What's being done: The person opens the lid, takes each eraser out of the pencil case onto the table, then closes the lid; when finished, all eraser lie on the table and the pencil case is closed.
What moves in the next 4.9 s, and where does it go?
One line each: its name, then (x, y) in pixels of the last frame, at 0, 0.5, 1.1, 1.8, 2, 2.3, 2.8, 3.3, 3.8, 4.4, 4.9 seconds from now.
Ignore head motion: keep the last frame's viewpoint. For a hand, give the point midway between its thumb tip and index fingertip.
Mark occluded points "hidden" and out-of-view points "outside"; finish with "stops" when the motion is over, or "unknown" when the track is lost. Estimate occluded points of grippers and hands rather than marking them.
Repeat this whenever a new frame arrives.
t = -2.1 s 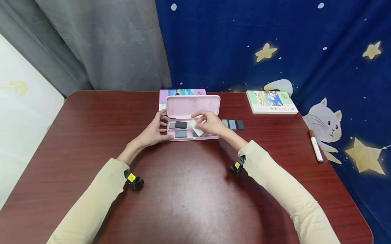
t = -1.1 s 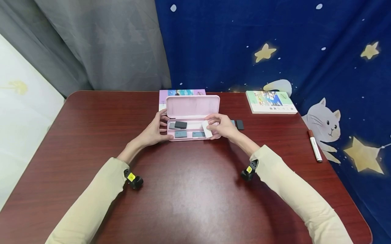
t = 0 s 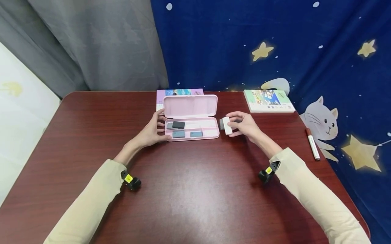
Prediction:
white eraser: (227, 126) (241, 120) (244, 121) (245, 123) stops
right hand: (225, 120) (238, 115) (241, 116) (242, 119) (242, 119) (243, 119) (243, 120) (244, 120) (238, 118) (211, 123) (192, 130)

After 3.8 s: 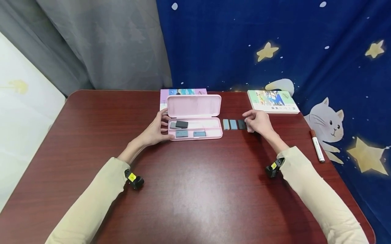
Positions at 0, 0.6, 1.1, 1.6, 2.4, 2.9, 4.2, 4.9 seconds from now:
right hand: (242, 118) (214, 123) (195, 130) (192, 132) (191, 133) (191, 130) (196, 124) (203, 126)

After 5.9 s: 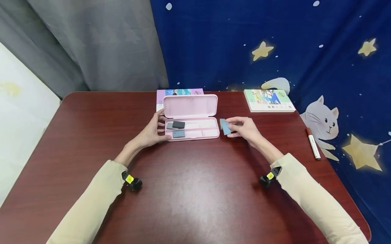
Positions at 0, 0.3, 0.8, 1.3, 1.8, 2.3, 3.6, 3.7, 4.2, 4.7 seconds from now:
blue eraser: (226, 128) (239, 128) (255, 123) stops
right hand: (224, 123) (237, 122) (255, 119) (254, 121) (252, 121) (253, 121) (186, 119) (184, 118) (178, 118) (172, 122)

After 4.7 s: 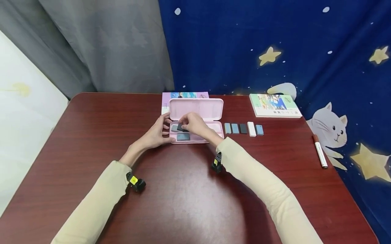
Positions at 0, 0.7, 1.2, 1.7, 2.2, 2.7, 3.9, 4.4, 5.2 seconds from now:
black eraser: (182, 127) (186, 125) (202, 128) (218, 134) (230, 140) (231, 141) stops
right hand: (176, 125) (181, 121) (197, 124) (215, 129) (227, 136) (227, 139) (228, 139) (229, 134) (195, 124)

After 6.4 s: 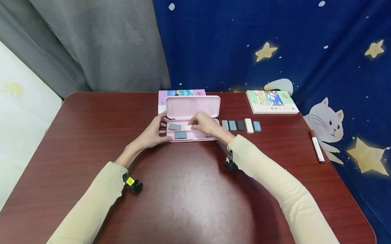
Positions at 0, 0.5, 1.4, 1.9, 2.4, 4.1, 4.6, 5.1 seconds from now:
white eraser: (189, 127) (190, 127) (196, 122) (205, 121) (210, 126) (237, 139) stops
right hand: (186, 126) (186, 126) (190, 117) (200, 115) (206, 121) (234, 133) stops

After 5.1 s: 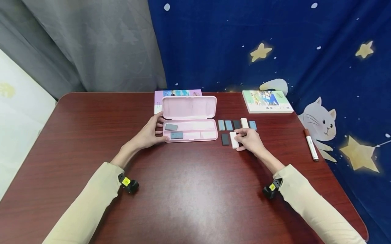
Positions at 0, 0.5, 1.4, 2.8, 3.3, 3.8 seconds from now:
right hand: (231, 135) (232, 134) (212, 130) (178, 132) (172, 133) (168, 133)

